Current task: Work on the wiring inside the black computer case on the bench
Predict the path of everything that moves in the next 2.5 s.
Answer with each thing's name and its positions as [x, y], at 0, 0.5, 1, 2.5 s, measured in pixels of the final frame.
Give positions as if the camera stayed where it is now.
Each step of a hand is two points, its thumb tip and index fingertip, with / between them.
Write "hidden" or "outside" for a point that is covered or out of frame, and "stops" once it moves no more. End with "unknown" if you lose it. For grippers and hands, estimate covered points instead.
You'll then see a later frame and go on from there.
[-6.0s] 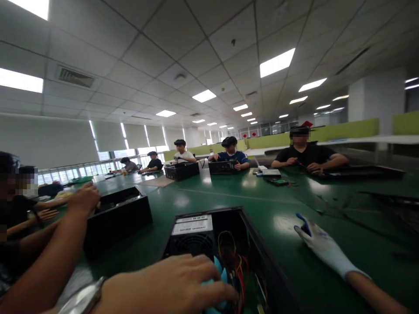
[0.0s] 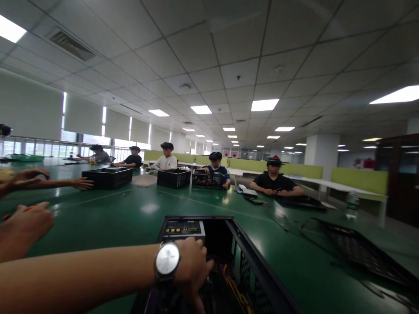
open black computer case: [206, 266] [154, 198] [144, 185] [144, 185]
open black computer case: [207, 179] [207, 179] [207, 179] [221, 245]

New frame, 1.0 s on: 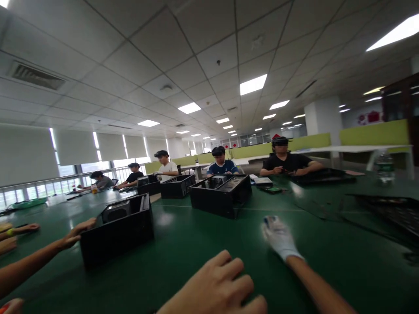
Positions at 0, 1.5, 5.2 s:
open black computer case: [221, 194] [260, 290] [149, 254]
left hand: outside/[256, 305] outside/[233, 299] [256, 255]/[253, 234]
right hand: [267, 226]/[266, 220] [298, 268]/[269, 246] [304, 221]/[299, 221]

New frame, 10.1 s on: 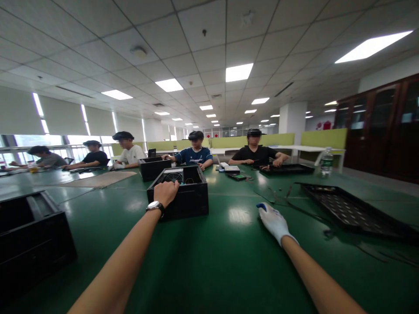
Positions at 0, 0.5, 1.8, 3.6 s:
black computer case with blue fan: [179, 191] [179, 193] [179, 193] outside
left hand: [179, 189]/[171, 190] [180, 188]/[171, 189] [178, 189]/[172, 189] outside

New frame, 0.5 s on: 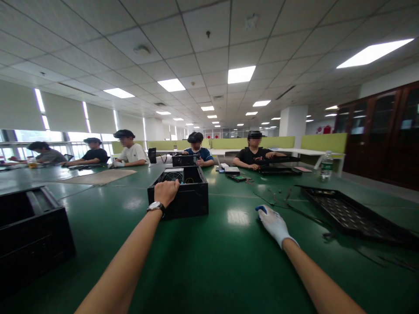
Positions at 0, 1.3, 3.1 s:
black computer case with blue fan: [179, 191] [180, 191] outside
left hand: [180, 187]/[172, 188] [179, 188]/[172, 188] outside

